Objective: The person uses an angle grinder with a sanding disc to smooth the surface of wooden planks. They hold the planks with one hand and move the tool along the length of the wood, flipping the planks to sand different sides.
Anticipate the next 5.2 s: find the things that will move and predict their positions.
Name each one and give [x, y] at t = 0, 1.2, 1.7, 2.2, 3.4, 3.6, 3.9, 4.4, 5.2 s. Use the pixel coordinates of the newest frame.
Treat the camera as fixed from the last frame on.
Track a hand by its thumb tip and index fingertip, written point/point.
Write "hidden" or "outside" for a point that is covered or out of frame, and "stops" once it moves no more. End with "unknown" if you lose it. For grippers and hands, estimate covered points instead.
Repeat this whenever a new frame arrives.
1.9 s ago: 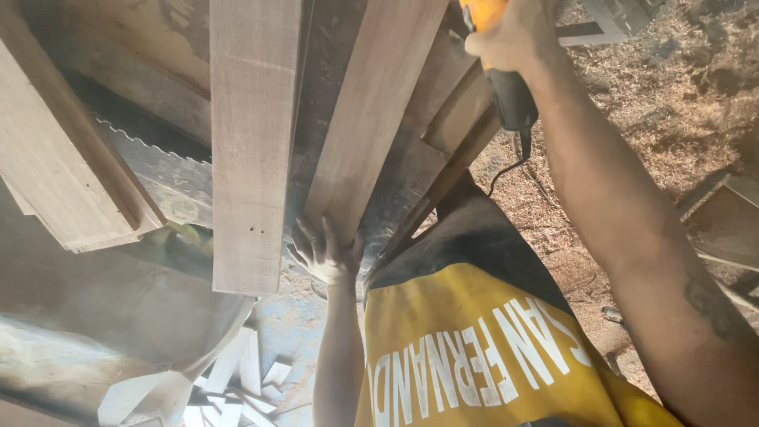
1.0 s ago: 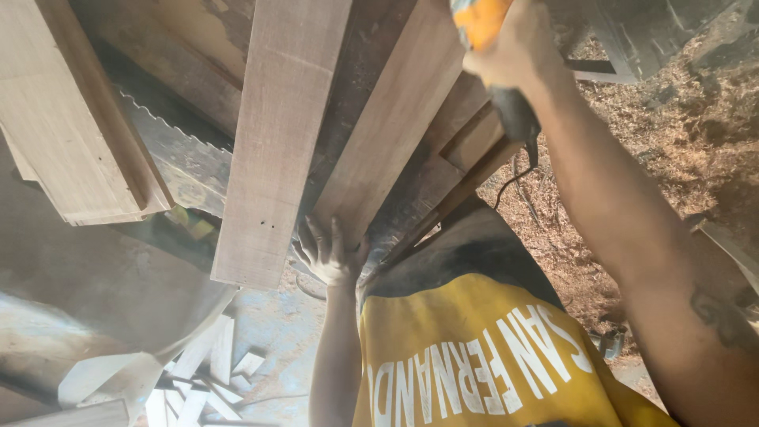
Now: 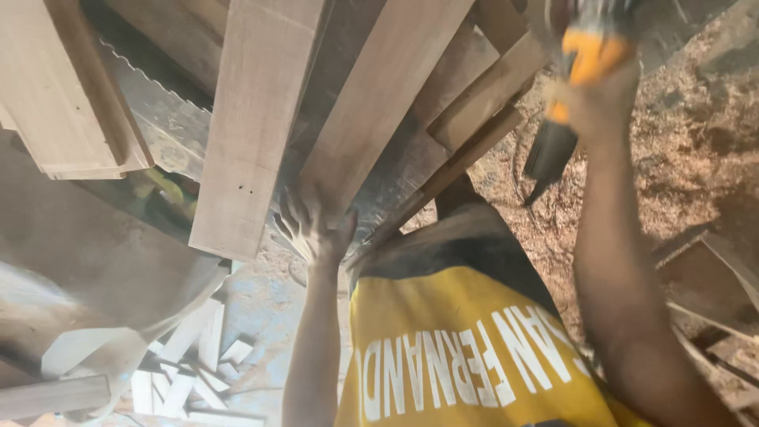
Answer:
orange angle grinder: [586, 65] [537, 87] [483, 108] [467, 138] [498, 38] [505, 26] [422, 126] [458, 84] [397, 155]
narrow wooden plank: [382, 89] [281, 214] [359, 159] [366, 140] [378, 124] [377, 122] [364, 128] [370, 119] [368, 103]
left hand: [354, 203]/[315, 186] [240, 220]/[242, 232] [346, 209]/[350, 210] [337, 223]/[286, 195] [343, 197]/[307, 179] [340, 198]/[303, 180] [333, 200]/[291, 181] [327, 204]/[288, 187] [303, 199]/[285, 177]
right hand: [555, 83]/[591, 41] [516, 111]/[530, 73] [461, 135]/[467, 99] [447, 161]/[449, 130] [481, 61]/[511, 6] [483, 52]/outside [415, 148]/[432, 103] [449, 110]/[486, 52] [392, 182]/[413, 130]

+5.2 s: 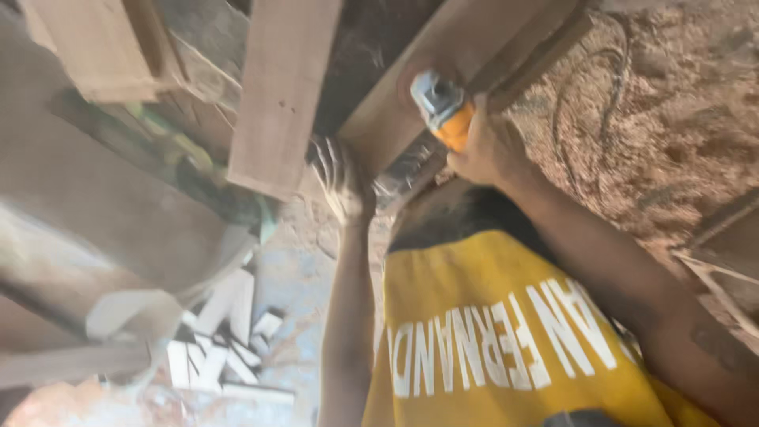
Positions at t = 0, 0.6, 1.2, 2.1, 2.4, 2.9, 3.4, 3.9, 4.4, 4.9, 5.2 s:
orange angle grinder: [453, 123] [517, 81] [481, 106] [482, 79] [498, 63] outside outside [417, 114] outside [468, 106] [471, 114]
narrow wooden plank: [421, 71] [414, 79] [420, 64] [421, 65] [421, 69] [430, 69] [437, 72] [435, 51] [438, 65] [433, 47] [430, 58]
left hand: [351, 174]/[333, 152] [340, 172]/[317, 156] [345, 173]/[320, 158] [344, 177]/[323, 160] [344, 177]/[323, 163] [343, 179]/[323, 165] [347, 178]/[327, 166] [344, 178]/[322, 164] [346, 178]/[326, 165] [342, 174]/[323, 159] [342, 174]/[322, 156]
right hand: [447, 152]/[471, 97] [505, 106]/[543, 57] [478, 133]/[508, 79] [480, 111]/[510, 59] [496, 92]/[524, 39] [536, 22]/outside [544, 23]/outside [432, 144]/[443, 83] [551, 27]/outside [466, 140]/[488, 89] [480, 144]/[496, 95]

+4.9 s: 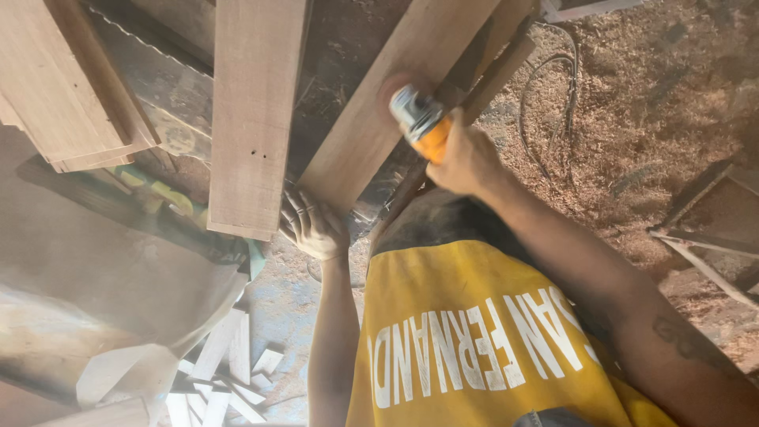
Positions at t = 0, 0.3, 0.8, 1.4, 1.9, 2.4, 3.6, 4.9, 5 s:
orange angle grinder: [433, 135] [436, 142] [588, 40] [577, 80] [510, 100] [411, 175] outside [406, 186] [401, 194]
narrow wooden plank: [397, 81] [395, 91] [397, 114] [426, 73] [391, 77] [396, 54] [419, 39] [401, 35] [396, 38]
left hand: [319, 202]/[300, 188] [318, 202]/[299, 186] [349, 226]/[304, 205] [367, 215]/[346, 178] [354, 195]/[340, 187] [361, 163]/[351, 151] [355, 169]/[354, 153] [370, 161]/[354, 148] [369, 164]/[349, 150]
right hand: [433, 166]/[450, 119] [446, 169]/[458, 124] [559, 58]/[572, 24] [545, 101]/[564, 68] [486, 129]/[484, 82] [420, 201]/[407, 151] outside [412, 209]/[401, 164] [413, 214]/[399, 170]

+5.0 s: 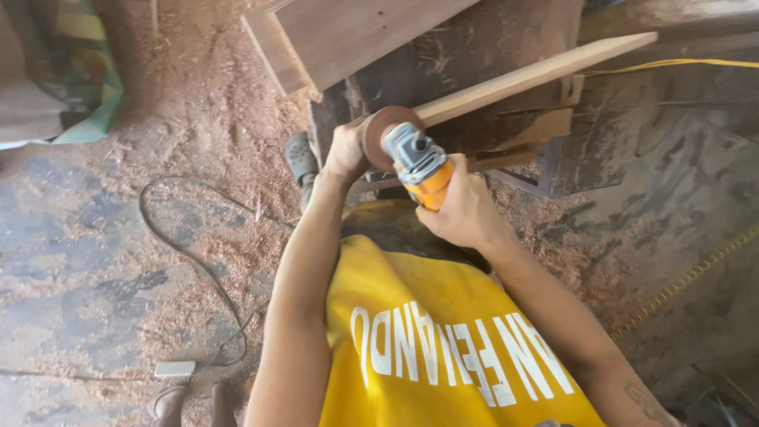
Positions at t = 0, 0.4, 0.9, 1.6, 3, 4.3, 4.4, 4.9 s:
orange angle grinder: [427, 180] [537, 157] [662, 130] [463, 187] [625, 142] [527, 156] [554, 149] [652, 127]
narrow wooden plank: [516, 82] [507, 95] [502, 109] [511, 98] [519, 88] [496, 89] [496, 90] [504, 108]
left hand: [387, 140]/[390, 114] [367, 137]/[387, 121] [373, 139]/[388, 128] [382, 143]/[388, 124] [375, 142]/[386, 123] [368, 129]/[379, 117] [368, 128]/[378, 118] [373, 149]/[382, 135]
right hand: [422, 203]/[446, 161] [518, 177]/[554, 143] [639, 132]/[665, 117] [458, 219]/[479, 171] [595, 156]/[635, 126] [504, 169]/[540, 146] [532, 157]/[569, 134] [632, 129]/[647, 122]

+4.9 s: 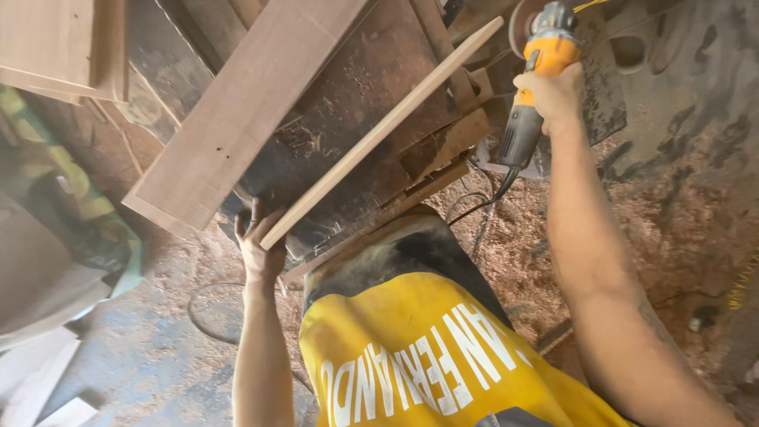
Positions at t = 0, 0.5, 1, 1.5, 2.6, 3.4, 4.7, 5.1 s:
orange angle grinder: [543, 65] [519, 175] [508, 197] [490, 199] [304, 263] [409, 157] [335, 226] [300, 259]
narrow wooden plank: [385, 127] [368, 161] [365, 148] [352, 144] [309, 143] [336, 139] [339, 132] [326, 131]
left hand: [282, 224]/[283, 210] [287, 276]/[279, 261] [256, 248]/[254, 219] [264, 246]/[264, 225] [268, 227]/[253, 216] [258, 233]/[258, 217] [268, 229]/[266, 218] [276, 229]/[263, 219]
right hand: [519, 80]/[540, 61] [507, 187]/[508, 169] [499, 218]/[497, 188] [482, 224]/[479, 193] [313, 291]/[305, 244] [400, 186]/[397, 149] [336, 258]/[333, 215] [304, 284]/[303, 244]

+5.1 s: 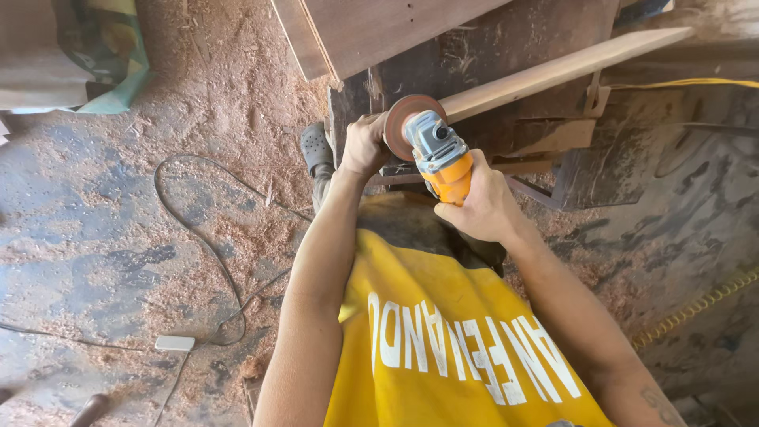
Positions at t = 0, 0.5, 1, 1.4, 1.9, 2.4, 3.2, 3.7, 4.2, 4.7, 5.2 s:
orange angle grinder: [448, 176] [519, 165] [640, 128] [667, 108] [519, 155] [450, 182] [695, 100] [521, 176] [445, 212] [605, 163] [681, 147]
narrow wooden plank: [540, 76] [539, 78] [525, 92] [520, 94] [546, 78] [545, 80] [513, 95] [542, 89] [534, 96] [511, 108] [515, 105]
left hand: [401, 135]/[402, 117] [390, 126]/[402, 115] [388, 127]/[399, 119] [385, 130]/[396, 120] [382, 136]/[398, 118] [388, 134]/[394, 120] [374, 132]/[386, 122] [387, 141]/[393, 124] [390, 140]/[396, 124] [366, 140]/[380, 126] [371, 144]/[382, 127]
right hand: [440, 200]/[458, 163] [501, 190]/[527, 154] [615, 141]/[634, 114] [637, 119]/[649, 101] [502, 181]/[525, 143] [447, 207]/[465, 168] [667, 111]/[675, 100] [505, 207]/[518, 161] [446, 242]/[458, 192] [583, 185]/[594, 154] [648, 150]/[670, 131]

